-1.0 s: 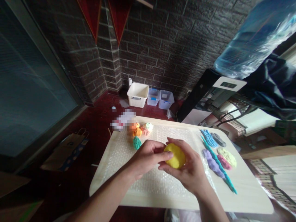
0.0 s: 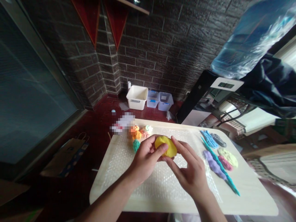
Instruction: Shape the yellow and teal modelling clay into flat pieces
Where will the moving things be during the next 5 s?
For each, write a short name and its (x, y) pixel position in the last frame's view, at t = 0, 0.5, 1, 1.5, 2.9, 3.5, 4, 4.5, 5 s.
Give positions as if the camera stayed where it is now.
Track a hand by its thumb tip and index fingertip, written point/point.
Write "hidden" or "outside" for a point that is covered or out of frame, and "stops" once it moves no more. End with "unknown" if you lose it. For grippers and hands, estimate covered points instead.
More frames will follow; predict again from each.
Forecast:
yellow modelling clay: (166, 147) (167, 148) (170, 151) (170, 156) (171, 160) (168, 154) (167, 149) (166, 147) (163, 144)
left hand: (169, 144)/(168, 142) (172, 147)/(170, 144) (176, 152)/(174, 146) (178, 157)/(176, 152) (180, 163)/(177, 158) (176, 154)/(175, 149) (174, 148)/(172, 143) (172, 146)/(170, 142) (167, 141)/(166, 139)
right hand: (167, 158)/(172, 137) (168, 162)/(170, 143) (174, 163)/(171, 144) (175, 162)/(169, 149) (174, 165)/(166, 150) (173, 167)/(168, 145) (175, 167)/(170, 142) (173, 166)/(171, 139) (167, 161)/(170, 138)

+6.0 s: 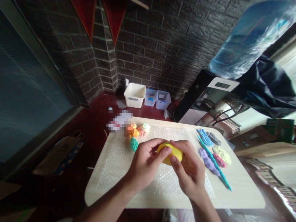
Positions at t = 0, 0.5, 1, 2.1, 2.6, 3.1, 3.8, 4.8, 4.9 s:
yellow modelling clay: (170, 153) (168, 150) (168, 148) (168, 150) (168, 150) (168, 152) (166, 150) (166, 148) (167, 147)
left hand: (173, 149)/(175, 146) (171, 143)/(173, 143) (169, 144)/(171, 141) (168, 143)/(170, 143) (170, 144)/(170, 143) (171, 147)/(173, 143) (168, 143)/(170, 142) (168, 142)/(168, 140) (166, 142)/(166, 140)
right hand: (172, 157)/(169, 144) (170, 155)/(171, 140) (168, 155)/(173, 137) (169, 155)/(169, 140) (168, 156)/(168, 138) (170, 157)/(169, 139) (168, 157)/(165, 140) (167, 155)/(171, 136) (169, 155)/(174, 135)

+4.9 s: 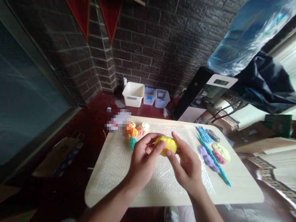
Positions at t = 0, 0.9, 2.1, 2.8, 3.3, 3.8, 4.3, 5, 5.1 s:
right hand: (169, 153)/(173, 134) (164, 155)/(166, 136) (168, 153)/(167, 135) (167, 152)/(167, 135) (168, 150)/(167, 134) (168, 148)/(169, 134) (166, 151)/(167, 133) stops

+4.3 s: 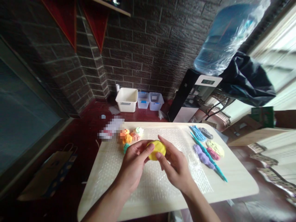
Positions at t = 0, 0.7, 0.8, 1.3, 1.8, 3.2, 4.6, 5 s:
yellow modelling clay: (156, 150) (158, 150) (158, 151) (156, 149) (158, 144) (148, 149) (156, 158) (156, 158)
left hand: (155, 143)/(156, 142) (155, 144)/(155, 144) (155, 144)/(156, 144) (154, 142)/(154, 142) (158, 146)/(159, 138) (155, 148)/(153, 144) (164, 157)/(164, 153) (165, 157)/(161, 153)
right hand: (158, 154)/(158, 136) (159, 154)/(157, 138) (160, 154)/(158, 138) (157, 156)/(157, 137) (162, 148)/(162, 133) (164, 154)/(161, 139) (163, 154)/(156, 144) (163, 153)/(154, 148)

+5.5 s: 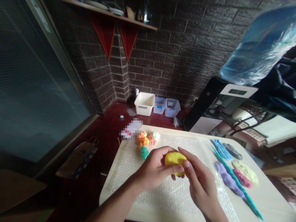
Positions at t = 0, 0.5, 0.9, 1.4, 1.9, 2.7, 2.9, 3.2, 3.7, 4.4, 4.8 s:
left hand: (188, 171)/(182, 158) (184, 161)/(183, 158) (183, 158)/(182, 157) (183, 160)/(182, 160) (181, 158)/(180, 158) (180, 159)/(181, 160) (181, 160)/(181, 159) (180, 157)/(179, 157) (180, 154)/(178, 155) (182, 159)/(180, 157) (183, 161)/(181, 158)
right hand: (184, 162)/(178, 150) (182, 164)/(178, 151) (181, 167)/(180, 149) (181, 167)/(178, 150) (185, 164)/(180, 149) (182, 165)/(175, 154) (182, 166)/(173, 155) (182, 163)/(178, 150) (183, 163)/(182, 146) (184, 169)/(181, 152) (184, 167)/(179, 154)

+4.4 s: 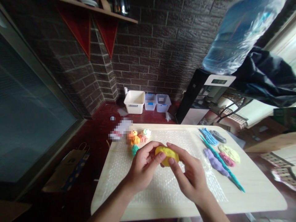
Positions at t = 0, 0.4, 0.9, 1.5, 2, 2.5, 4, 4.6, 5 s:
right hand: (170, 162)/(166, 146) (170, 160)/(165, 148) (170, 158)/(169, 141) (168, 160)/(167, 143) (168, 158)/(166, 144) (167, 158)/(166, 142) (165, 162)/(158, 151) (167, 159)/(161, 148) (165, 159)/(158, 149)

